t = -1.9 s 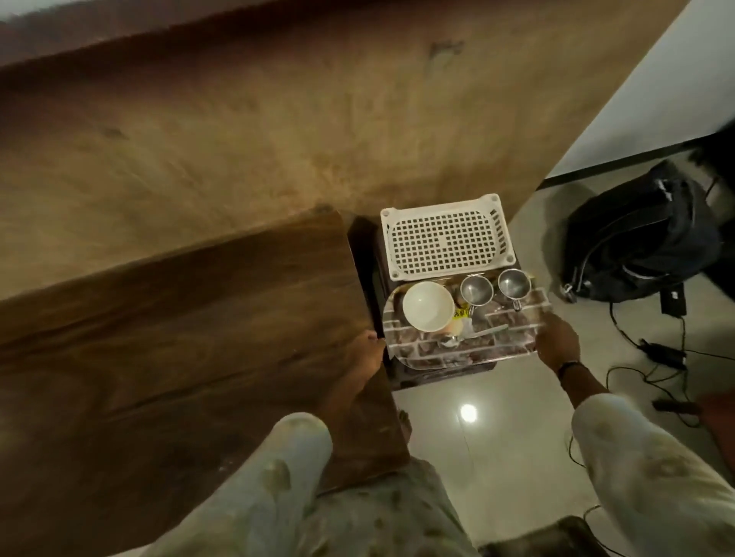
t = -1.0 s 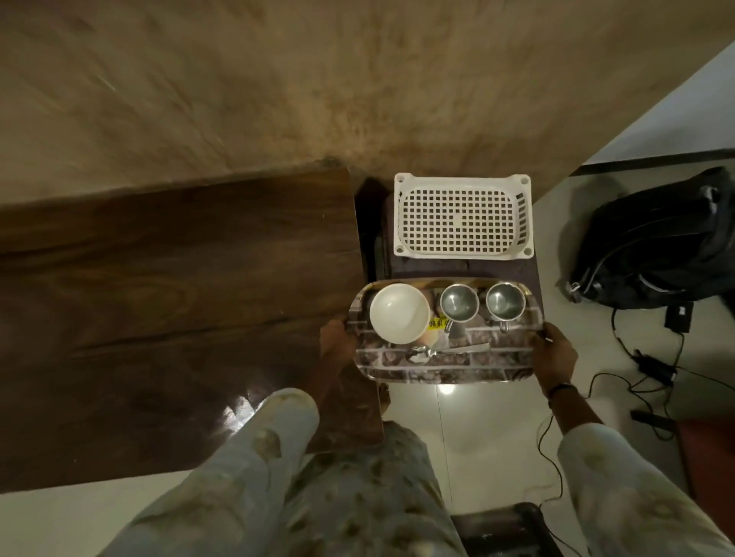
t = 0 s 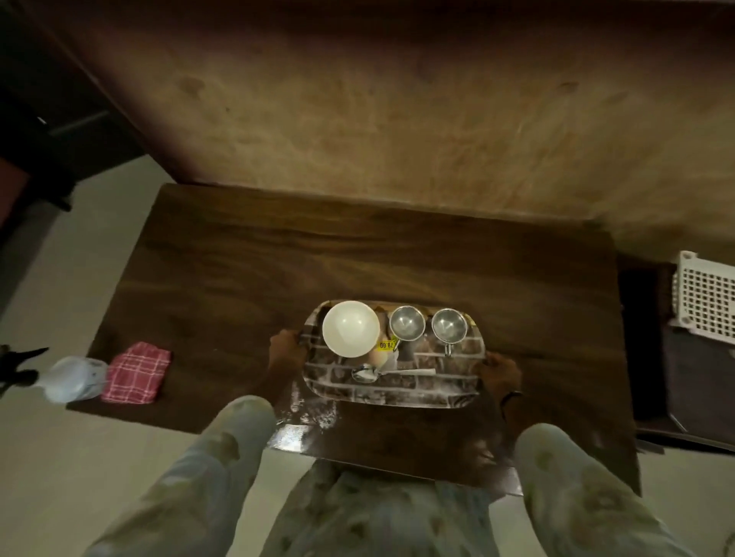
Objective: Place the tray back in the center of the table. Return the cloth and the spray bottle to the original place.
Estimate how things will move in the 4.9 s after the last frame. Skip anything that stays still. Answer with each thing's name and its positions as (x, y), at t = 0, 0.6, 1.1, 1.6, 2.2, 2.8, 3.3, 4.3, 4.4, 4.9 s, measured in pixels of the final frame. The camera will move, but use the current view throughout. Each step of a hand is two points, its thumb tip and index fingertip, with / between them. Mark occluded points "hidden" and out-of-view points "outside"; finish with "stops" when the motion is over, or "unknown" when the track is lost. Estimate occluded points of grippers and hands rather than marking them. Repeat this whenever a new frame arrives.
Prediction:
white spray bottle with black nozzle: (67, 378) (67, 378) (67, 378) (67, 378) (67, 378) (67, 378) (65, 375) (83, 434) (89, 438) (244, 456)
red checkered cloth: (137, 374) (137, 374) (137, 374) (137, 374) (137, 374) (137, 374) (136, 367) (181, 438) (204, 439) (333, 480)
brick-patterned tray with bowl and cups: (393, 355) (354, 333) (350, 330) (356, 321) stops
left hand: (303, 349)/(303, 344) (275, 321)/(273, 316) (270, 315)/(274, 307) (267, 340)/(265, 337) (157, 472)/(149, 449) outside (31, 395)/(25, 368) (45, 434)/(53, 422) (52, 442)/(60, 428) (229, 471)/(228, 440)
right hand: (472, 369)/(476, 360) (420, 340)/(423, 339) (416, 339)/(420, 337) (409, 360)/(414, 363) (386, 453)/(390, 441) (180, 451)/(195, 428) (104, 410)/(105, 365) (168, 449)/(160, 430) (177, 442)/(187, 428) (333, 493)/(325, 476)

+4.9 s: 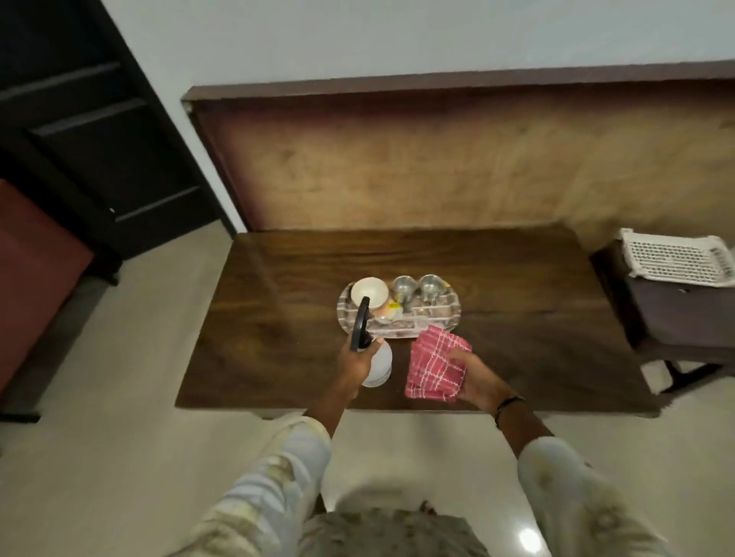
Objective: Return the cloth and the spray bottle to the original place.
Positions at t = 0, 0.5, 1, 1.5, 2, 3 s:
white spray bottle with black nozzle: (372, 357) (511, 308) (588, 269) (676, 245) (688, 242) (668, 258)
red checkered cloth: (436, 365) (566, 337) (637, 293) (719, 275) (709, 248) (709, 264)
left hand: (382, 337)/(368, 333) (542, 286)/(525, 288) (626, 242)/(603, 244) (716, 220)/(687, 219) (713, 227)/(700, 227) (651, 281)/(633, 270)
right hand: (444, 356)/(434, 354) (586, 316)/(575, 322) (638, 285)/(633, 293) (729, 270)/(728, 274) (722, 245)/(712, 246) outside

